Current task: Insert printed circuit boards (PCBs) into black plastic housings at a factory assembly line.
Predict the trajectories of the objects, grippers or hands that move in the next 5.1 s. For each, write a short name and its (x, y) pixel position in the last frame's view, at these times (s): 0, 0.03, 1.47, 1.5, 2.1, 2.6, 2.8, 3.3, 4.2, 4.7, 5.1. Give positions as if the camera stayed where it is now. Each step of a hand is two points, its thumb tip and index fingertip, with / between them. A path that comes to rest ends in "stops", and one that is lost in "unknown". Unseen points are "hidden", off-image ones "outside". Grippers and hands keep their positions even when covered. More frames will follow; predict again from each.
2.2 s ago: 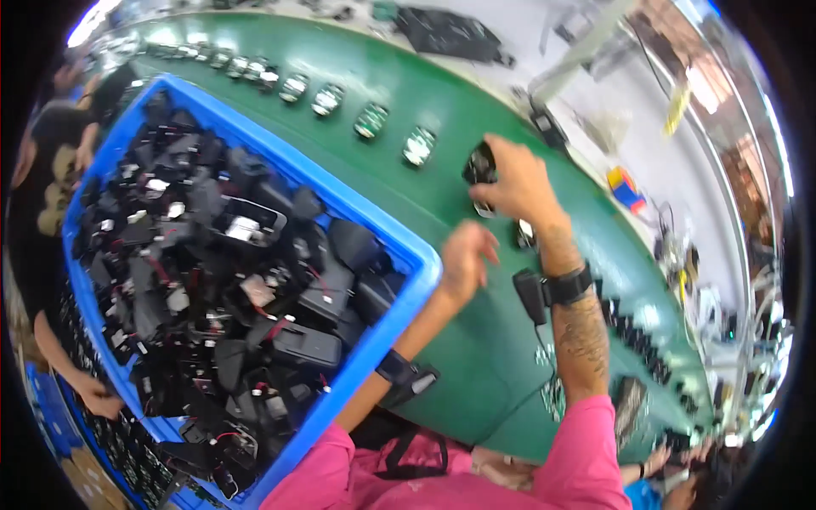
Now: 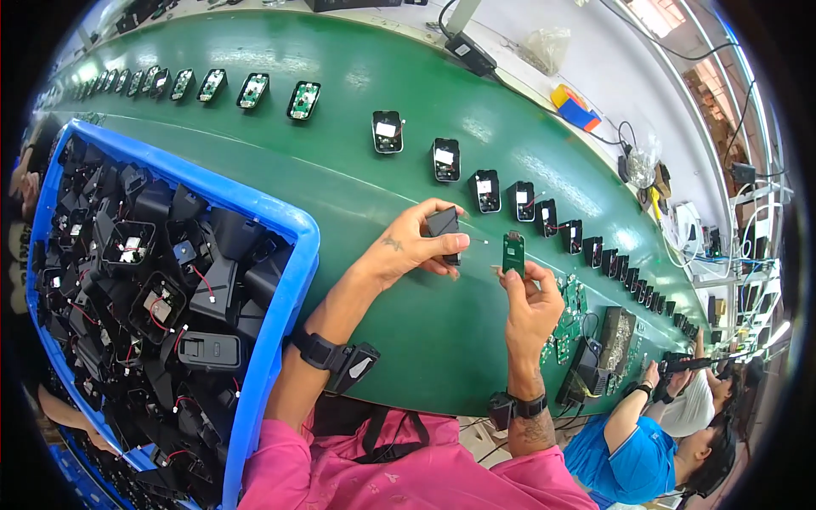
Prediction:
black plastic housing: (444, 233) (443, 234) (446, 188) (446, 188) (434, 202) (437, 199) (436, 197) (437, 194) (416, 193) (404, 189) (440, 203)
green circuit board: (513, 254) (511, 251) (461, 197) (461, 197) (437, 199) (433, 206) (433, 207) (439, 209) (419, 198) (400, 195) (455, 206)
left hand: (468, 239)/(462, 217) (469, 240)/(464, 218) (449, 205)/(450, 170) (450, 206)/(451, 171) (432, 207)/(430, 175) (434, 217)/(438, 183) (434, 218)/(439, 185) (432, 217)/(433, 171) (419, 206)/(411, 164) (421, 216)/(415, 171) (454, 230)/(457, 176)
right hand: (511, 274)/(518, 261) (509, 271)/(516, 261) (474, 200)/(477, 197) (475, 199)/(477, 197) (462, 203)/(458, 197) (444, 203)/(432, 201) (446, 204)/(437, 204) (452, 216)/(452, 216) (446, 202)/(447, 205) (416, 213)/(416, 206) (475, 185)/(475, 207)

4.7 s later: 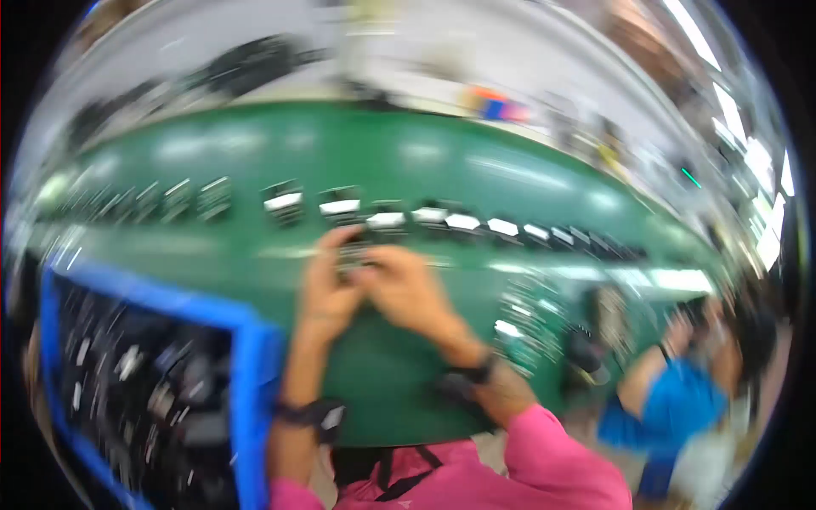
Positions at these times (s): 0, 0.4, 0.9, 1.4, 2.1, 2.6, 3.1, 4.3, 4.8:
black plastic housing: (353, 252) (360, 277) (355, 254) (362, 255) (361, 258) (365, 254) (370, 263) (240, 188) (230, 195)
green circuit board: (352, 259) (382, 271) (363, 270) (363, 262) (374, 269) (369, 260) (369, 261) (240, 187) (229, 194)
left hand: (376, 273)/(359, 232) (406, 278)/(393, 227) (381, 258)/(370, 218) (367, 263)/(360, 219) (390, 254)/(376, 212) (374, 263)/(367, 222) (374, 262)/(372, 234) (370, 256)/(368, 245) (358, 255)/(361, 248)
right hand: (370, 272)/(370, 263) (419, 227)/(426, 247) (396, 254)/(410, 276) (392, 250)/(407, 265) (408, 250)/(428, 274) (399, 249)/(411, 263) (390, 252)/(394, 235) (262, 205)/(265, 162) (299, 222)/(286, 174)

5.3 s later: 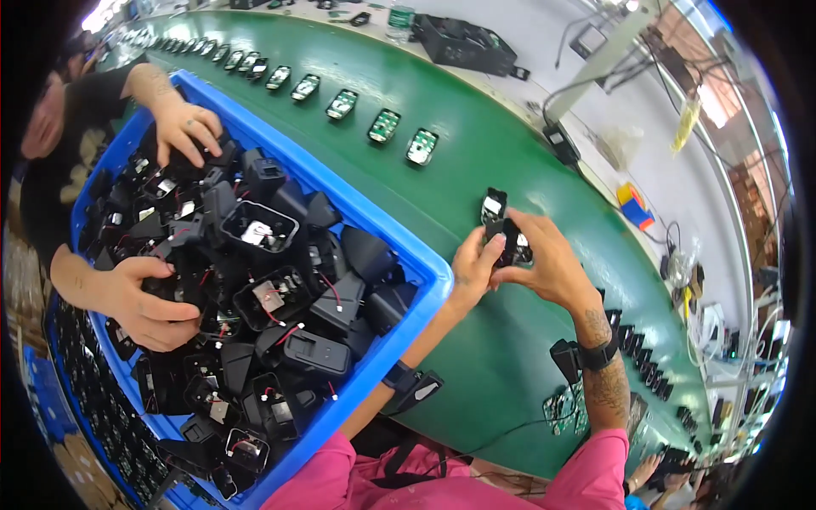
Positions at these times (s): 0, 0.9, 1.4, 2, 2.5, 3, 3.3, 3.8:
black plastic housing: (502, 242) (516, 264) (535, 285) (536, 275) (531, 280) (530, 279) (533, 281) (535, 294)
green circuit board: hidden hidden (562, 314) (539, 303) (525, 289) (520, 288) (524, 291) (520, 303)
left hand: (499, 235)/(493, 220) (523, 266)/(519, 247) (539, 288)/(540, 266) (539, 278)/(538, 258) (520, 297)/(530, 261) (516, 297)/(528, 260) (514, 298)/(531, 260) (513, 307)/(538, 273)
right hand: (504, 268)/(518, 217) (565, 412)/(573, 414) (559, 321)/(554, 338) (548, 307)/(535, 322) (544, 290)/(547, 290) (536, 294)/(528, 293) (529, 306)/(528, 305) (530, 315)/(528, 316)

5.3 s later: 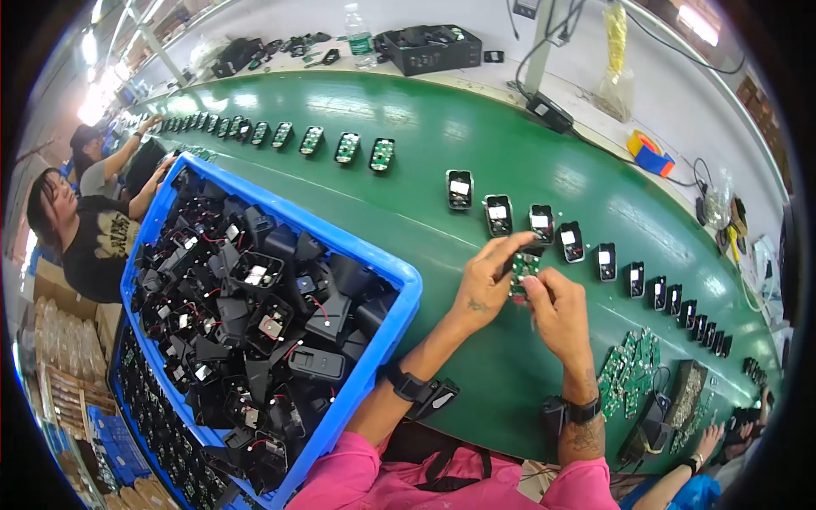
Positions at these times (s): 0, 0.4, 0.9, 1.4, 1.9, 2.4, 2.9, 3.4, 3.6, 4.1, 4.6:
left hand: (513, 272)/(527, 238) (509, 278)/(524, 231) (514, 272)/(523, 238) (515, 274)/(523, 248) (519, 280)/(521, 244) (521, 266)/(511, 228) (515, 272)/(520, 230) (517, 273)/(523, 234) (518, 271)/(522, 241) (514, 269)/(519, 246) (507, 268)/(514, 257)
right hand: (528, 280)/(531, 292) (534, 270)/(536, 287) (532, 270)/(538, 285) (533, 272)/(533, 268) (535, 274)/(537, 259) (534, 273)/(539, 266) (528, 279)/(527, 288) (538, 267)/(539, 282) (534, 272)/(538, 285) (531, 270)/(533, 253) (525, 264)/(514, 255)

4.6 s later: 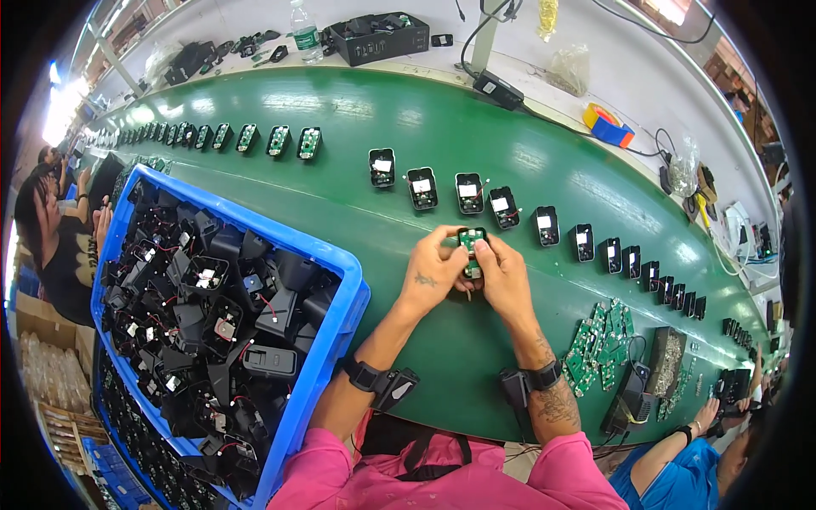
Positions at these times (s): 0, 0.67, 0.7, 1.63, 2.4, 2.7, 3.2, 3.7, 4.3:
black plastic housing: (472, 251) (464, 241) (465, 241) (414, 175) (324, 146) stops
green circuit board: (472, 251) (464, 241) (465, 241) (414, 174) (324, 145) stops
black plastic housing: (381, 168) (381, 168) (381, 168) (381, 168) (378, 163) (383, 143) (488, 263) (444, 343) (452, 335)
left hand: (463, 247)/(470, 235) (456, 242)/(461, 228) (459, 244)/(463, 223) (457, 239)/(464, 230) (471, 240)/(473, 235) (458, 231)/(463, 225) (500, 267)/(487, 242) (448, 345)/(447, 322) (460, 339)/(464, 313)
right hand: (480, 242)/(469, 233) (478, 254)/(472, 235) (478, 255)/(472, 235) (426, 200)/(428, 143) (379, 182)/(386, 140) (389, 168)/(392, 127) (517, 305)/(519, 265) (584, 379)/(591, 345) (600, 324)/(604, 310)

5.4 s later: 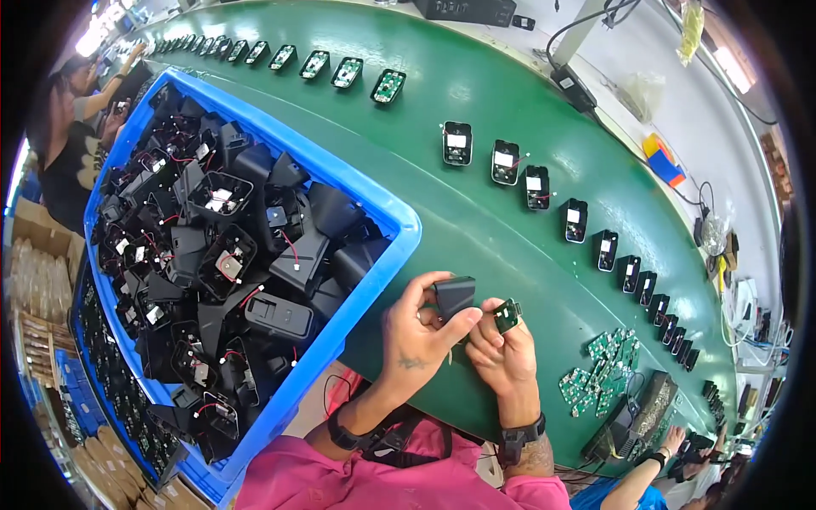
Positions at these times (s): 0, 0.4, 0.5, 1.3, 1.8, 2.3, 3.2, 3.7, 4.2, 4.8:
black plastic housing: (454, 298) (461, 297) (465, 310) (457, 312) (458, 316) (458, 323) (467, 319) (475, 324) stops
green circuit board: (506, 315) (482, 317) (468, 317) (456, 322) (457, 328) (453, 335) (470, 326) (490, 338) (475, 336) (471, 330)
left hand: (473, 314)/(450, 278) (465, 304)/(454, 273) (461, 315)/(457, 278) (456, 331)/(453, 287) (450, 339)/(452, 290) (446, 345)/(455, 297) (463, 339)/(475, 289) (478, 337)/(486, 298) (477, 338)/(486, 299) (454, 333)/(467, 294)
right hand: (509, 309)/(487, 305) (493, 312)/(482, 301) (487, 313)/(488, 295) (475, 329)/(476, 325) (474, 342)/(475, 338) (469, 347)/(470, 343) (491, 329)/(492, 329) (507, 331)/(501, 349) (489, 340)/(486, 352) (480, 329)/(490, 351)

